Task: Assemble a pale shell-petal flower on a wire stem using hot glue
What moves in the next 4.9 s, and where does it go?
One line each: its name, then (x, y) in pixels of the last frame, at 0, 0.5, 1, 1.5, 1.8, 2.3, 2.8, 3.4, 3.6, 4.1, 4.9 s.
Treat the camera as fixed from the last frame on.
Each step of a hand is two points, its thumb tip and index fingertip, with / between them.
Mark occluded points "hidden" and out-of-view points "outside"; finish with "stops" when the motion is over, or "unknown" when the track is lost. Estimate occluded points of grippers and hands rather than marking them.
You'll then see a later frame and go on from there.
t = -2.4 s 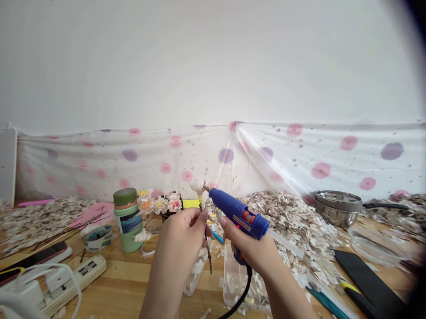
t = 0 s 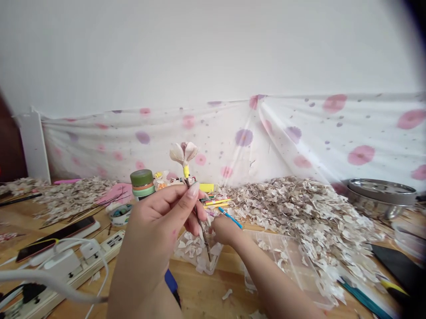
pale shell-petal flower on wire stem: (184, 157) (192, 156) (194, 156) (227, 173) (240, 176) (242, 181) (243, 182) (248, 181) (247, 180) (248, 180) (252, 180)
small pale shell petal: hidden hidden (218, 202) (256, 194) (273, 185) (250, 178) (250, 179) (255, 178) (255, 178) (255, 178) (263, 178)
left hand: (201, 191)/(205, 202) (208, 187)/(212, 205) (211, 186)/(210, 201) (219, 194)/(217, 195) (220, 194)/(220, 200) (224, 195)/(225, 201) (229, 198)/(228, 205) (238, 198)/(231, 210) (238, 199)/(232, 209) (244, 194)/(229, 214) (252, 190)/(217, 216)
right hand: (208, 238)/(209, 232) (208, 228)/(209, 227) (219, 205)/(217, 205) (260, 191)/(259, 191) (277, 180)/(276, 184) (257, 178)/(255, 180) (258, 176)/(255, 177) (265, 175)/(262, 166) (263, 175)/(263, 163) (264, 175)/(262, 165) (269, 176)/(270, 169)

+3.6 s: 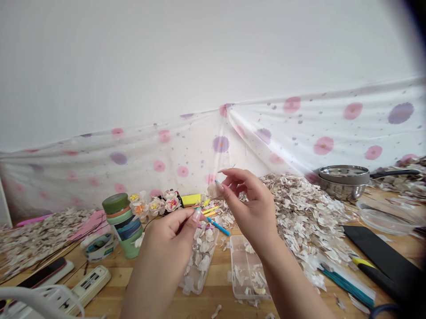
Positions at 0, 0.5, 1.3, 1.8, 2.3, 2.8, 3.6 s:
pale shell-petal flower on wire stem: (213, 191) (213, 192) (213, 191) (209, 181) (214, 175) (219, 174) (215, 175)
left hand: (203, 212)/(202, 222) (205, 207)/(199, 228) (211, 202)/(181, 235) (206, 190)/(192, 225) (218, 189)/(211, 220) (223, 188)/(219, 222) (223, 190)/(217, 224)
right hand: (222, 185)/(220, 174) (223, 185)/(219, 176) (223, 187)/(219, 182) (203, 210)/(207, 181) (213, 187)/(198, 192) (220, 183)/(207, 195) (218, 191)/(201, 192)

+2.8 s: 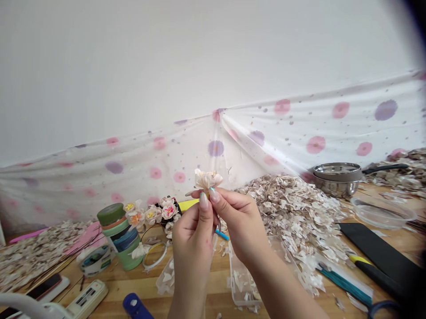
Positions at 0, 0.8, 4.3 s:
pale shell-petal flower on wire stem: (207, 182) (203, 183) (218, 201)
left hand: (210, 196)/(210, 228) (209, 198)/(208, 231) (212, 212)/(217, 214)
right hand: (207, 191)/(195, 203) (205, 199)/(189, 201) (232, 220)/(234, 212)

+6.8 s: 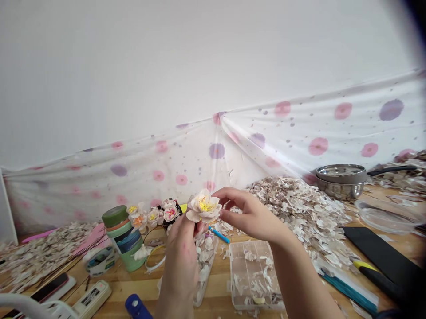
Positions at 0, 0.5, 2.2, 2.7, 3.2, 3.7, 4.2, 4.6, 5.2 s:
pale shell-petal flower on wire stem: (204, 208) (200, 212) (222, 212) (214, 201) (213, 194) (208, 200) (205, 204) (203, 206) (202, 208)
left hand: (198, 211)/(192, 233) (208, 206)/(192, 236) (200, 229)/(210, 238) (209, 223)/(216, 237) (193, 210)/(188, 212) (197, 208)/(193, 210) (195, 211)/(191, 216) (189, 209)/(185, 218) (192, 208)/(189, 213)
right hand: (215, 212)/(209, 205) (215, 224)/(195, 215) (226, 221)/(231, 235) (224, 218)/(215, 218) (217, 209)/(211, 206) (215, 214)/(209, 210) (212, 220)/(198, 210) (210, 222)/(197, 213) (208, 225)/(197, 213)

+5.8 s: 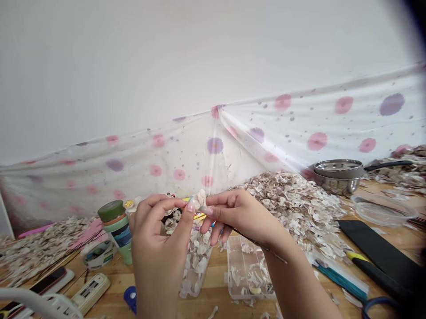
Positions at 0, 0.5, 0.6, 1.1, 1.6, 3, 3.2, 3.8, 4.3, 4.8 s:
pale shell-petal flower on wire stem: (198, 201) (202, 191) (202, 190) (221, 210) (235, 218) (221, 182) (222, 182) (219, 180) (224, 184) (228, 190)
left hand: (191, 203)/(186, 207) (167, 200)/(165, 192) (177, 202)/(179, 191) (203, 224)/(217, 209) (209, 231)/(224, 215) (222, 212)/(220, 234) (223, 213)/(221, 236) (220, 206)/(219, 226) (220, 207)/(219, 223) (215, 206)/(222, 214)
right hand: (198, 213)/(195, 218) (206, 200)/(196, 201) (206, 200)/(196, 200) (218, 207)/(221, 204) (229, 209)/(222, 212) (217, 197)/(214, 195) (217, 199)/(214, 190) (212, 200)/(207, 192) (209, 200)/(212, 202) (212, 207)/(213, 200)

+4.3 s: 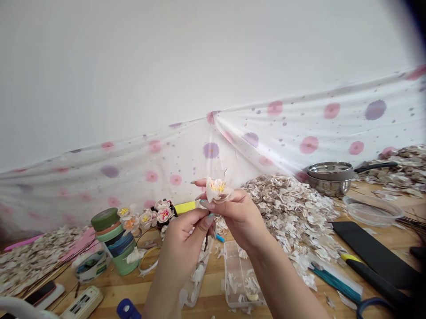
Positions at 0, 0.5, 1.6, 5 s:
pale shell-petal flower on wire stem: (217, 191) (221, 196) (206, 214) (179, 219)
left hand: (214, 212)/(213, 229) (209, 212)/(216, 220) (203, 213)/(213, 205) (184, 215)/(182, 215)
right hand: (202, 207)/(205, 209) (204, 213)/(205, 207) (204, 215)/(202, 215) unknown

